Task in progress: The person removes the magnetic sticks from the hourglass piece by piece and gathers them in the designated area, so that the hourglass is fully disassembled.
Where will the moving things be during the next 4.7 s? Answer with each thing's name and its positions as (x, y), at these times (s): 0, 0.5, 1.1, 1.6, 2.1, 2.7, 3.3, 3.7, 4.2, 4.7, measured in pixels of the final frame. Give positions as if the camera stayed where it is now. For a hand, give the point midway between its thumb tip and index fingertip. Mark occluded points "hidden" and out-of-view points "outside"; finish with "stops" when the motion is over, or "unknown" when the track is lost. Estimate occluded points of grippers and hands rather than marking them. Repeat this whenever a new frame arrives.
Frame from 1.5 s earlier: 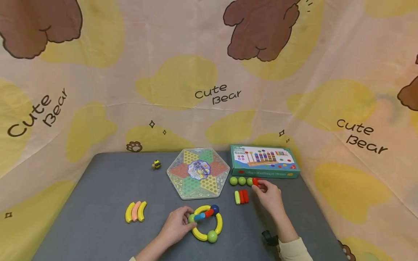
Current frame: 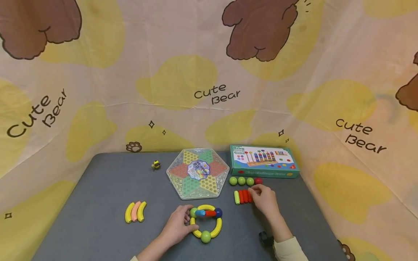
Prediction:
red magnetic stick: (210, 213) (211, 214) (211, 215) (211, 217) (212, 214) (217, 207) (236, 191) (247, 189) (253, 189) (253, 195)
light blue magnetic stick: (200, 213) (201, 212) (201, 212) (202, 212) (202, 212) (203, 213) (206, 215) (206, 215) (207, 215) (210, 210)
dark blue magnetic ball: (218, 212) (219, 215) (220, 218) (220, 219) (219, 222) (219, 226) (219, 233) (219, 234) (220, 235) (213, 233)
green magnetic ball: (194, 212) (195, 210) (196, 210) (197, 209) (198, 209) (200, 210) (204, 210) (205, 210) (207, 210) (212, 206)
green magnetic ball: (206, 236) (203, 236) (201, 237) (199, 237) (199, 237) (198, 238) (193, 236) (193, 236) (194, 234) (192, 220)
yellow curved magnetic stick: (206, 207) (208, 207) (210, 208) (208, 209) (208, 209) (211, 213) (217, 219) stops
yellow curved magnetic stick: (217, 228) (216, 230) (215, 232) (213, 235) (213, 236) (211, 239) (206, 243) (206, 243) (207, 243) (200, 234)
yellow curved magnetic stick: (194, 228) (193, 225) (193, 224) (193, 222) (193, 222) (193, 223) (195, 217) (195, 218) (196, 219) (200, 208)
left hand: (194, 218) (194, 216) (194, 216) (194, 217) (194, 218) (194, 218) (195, 218) (194, 219) (198, 228) (195, 220)
right hand: (248, 190) (236, 189) (213, 208) (208, 222) (210, 219) (213, 210) (232, 193) (245, 190) (252, 192) (252, 196)

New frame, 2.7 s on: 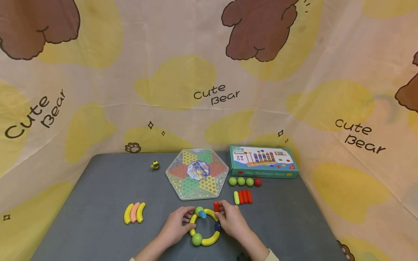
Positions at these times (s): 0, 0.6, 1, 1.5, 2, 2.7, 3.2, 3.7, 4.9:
red magnetic stick: (217, 207) (235, 191) (246, 189) (253, 190) (253, 195) stops
light blue magnetic stick: (202, 214) (205, 215) (205, 215) (207, 215) (210, 210) (211, 210) (212, 214) (213, 214) (229, 194)
dark blue magnetic ball: (218, 226) (218, 234) (218, 234) (219, 236) (213, 234) (209, 235) (206, 238) (206, 238) (199, 237)
green magnetic ball: (199, 211) (204, 211) (204, 211) (207, 210) (212, 207) (215, 208) (217, 213) (220, 214) (217, 218)
green magnetic ball: (197, 239) (193, 236) (193, 236) (194, 234) (192, 221) (192, 215) (193, 214) (195, 213) (195, 210)
yellow curved magnetic stick: (211, 213) (216, 220) (216, 220) (218, 220) (218, 220) (218, 223) (217, 228) (217, 231) (213, 233)
yellow curved magnetic stick: (211, 240) (206, 244) (206, 244) (207, 244) (200, 235) (196, 232) (194, 231) (195, 230) (191, 223)
yellow curved magnetic stick: (192, 223) (195, 218) (195, 218) (195, 220) (199, 209) (202, 207) (204, 208) stops
left hand: (194, 218) (194, 219) (194, 220) (197, 228) (194, 220) (193, 217) stops
right hand: (213, 211) (232, 194) (244, 190) (251, 193) (251, 196) (243, 192) (224, 203) (211, 215) (225, 196)

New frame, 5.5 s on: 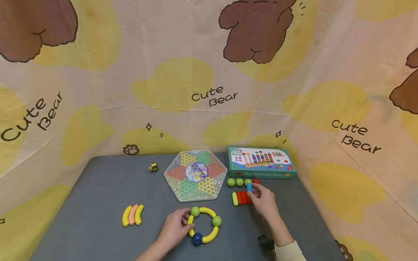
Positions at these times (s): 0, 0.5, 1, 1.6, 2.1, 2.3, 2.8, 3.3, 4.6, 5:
light blue magnetic stick: (250, 188) (256, 191) (256, 194) stops
yellow curved magnetic stick: (211, 236) (210, 237) (210, 237) (211, 236) (211, 236) (211, 237) (212, 237) (214, 238) (209, 244) (206, 244)
left hand: (191, 220) (191, 220) (200, 221) (203, 230) (203, 233) (203, 235) (202, 240) (199, 223) (187, 220) (192, 224)
right hand: (247, 189) (255, 193) (254, 195) (224, 207) (210, 222) (210, 223) (212, 221) (214, 223) (194, 222) (193, 247)

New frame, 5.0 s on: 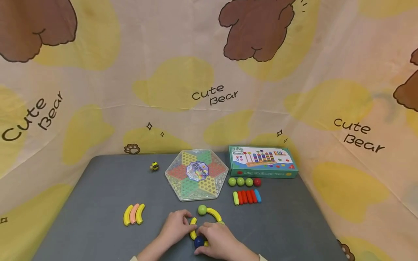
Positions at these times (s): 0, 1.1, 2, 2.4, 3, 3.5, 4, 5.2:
dark blue magnetic ball: (199, 243) (201, 241) (202, 240) (201, 240) (200, 240) (198, 239) hidden (192, 217)
green magnetic ball: (221, 223) (222, 223) (222, 222) (222, 222) (220, 225) (219, 228) (212, 239) hidden
green magnetic ball: (202, 210) (202, 208) (203, 209) (203, 208) (203, 208) (204, 209) (216, 212) (221, 209)
yellow curved magnetic stick: (206, 244) (209, 242) (209, 241) (208, 241) (213, 239) (212, 240) (198, 237) (190, 225)
yellow curved magnetic stick: (193, 227) (178, 217) (149, 213) (145, 213) stops
yellow curved magnetic stick: (214, 213) (215, 211) (215, 211) (215, 211) (212, 210) (215, 212) (220, 225) (221, 228)
left hand: (192, 224) (181, 219) (151, 214) (148, 213) (189, 232) (203, 243) (194, 225) (214, 243)
right hand: (193, 246) (196, 246) (196, 246) (195, 245) (205, 214) (213, 214) (216, 217) (214, 212)

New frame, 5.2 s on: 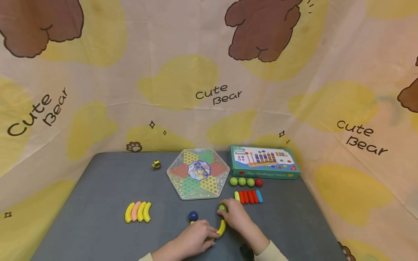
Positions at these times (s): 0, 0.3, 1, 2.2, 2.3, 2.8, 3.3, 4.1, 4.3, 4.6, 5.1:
dark blue magnetic ball: (193, 216) (193, 216) (198, 211) (210, 210) (210, 210) (211, 210) (213, 210) (216, 211) (216, 212) (217, 211) (221, 203)
green magnetic ball: (223, 209) (227, 203) (256, 182) (267, 182) stops
yellow curved magnetic stick: (192, 223) (193, 223) (195, 223) (200, 220) (200, 221) (201, 218) (204, 214) (206, 214) (206, 214) (206, 214) (202, 215)
yellow curved magnetic stick: (222, 228) (222, 229) (218, 238) (213, 246) (213, 246) (213, 246) (211, 246) (208, 247) (208, 247) (208, 247) (211, 245)
left hand: (215, 243) (214, 243) (193, 222) (202, 223) (203, 224) (204, 237) (203, 236) (205, 232) (204, 232) (203, 234) (204, 236)
right hand: (216, 211) (221, 203) (253, 182) (266, 181) (266, 181) (264, 178) (252, 181) (221, 200) (213, 210) (210, 214) (215, 204)

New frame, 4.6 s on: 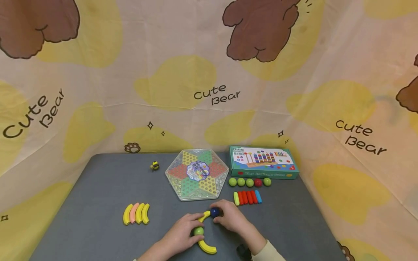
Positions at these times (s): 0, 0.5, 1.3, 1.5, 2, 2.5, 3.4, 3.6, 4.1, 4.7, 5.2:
dark blue magnetic ball: (216, 212) (220, 204) (258, 181) (265, 179) (278, 180) stops
yellow curved magnetic stick: (204, 215) (201, 216) (196, 222) (195, 223) (196, 231) (194, 227) (194, 224) (194, 224) (194, 222) (193, 224) (190, 224)
yellow curved magnetic stick: (207, 248) (210, 247) (216, 238) (216, 238) (218, 234) (218, 232) (218, 232) (218, 232) (219, 230) (215, 233) (215, 233)
left hand: (202, 235) (203, 237) (203, 240) (200, 237) (197, 235) (199, 230) (198, 223) (199, 227) (198, 233) (196, 233) (192, 225)
right hand: (209, 215) (214, 205) (254, 181) (261, 178) (275, 180) (274, 182) (240, 191) (231, 197) (206, 226) (201, 237) (201, 237)

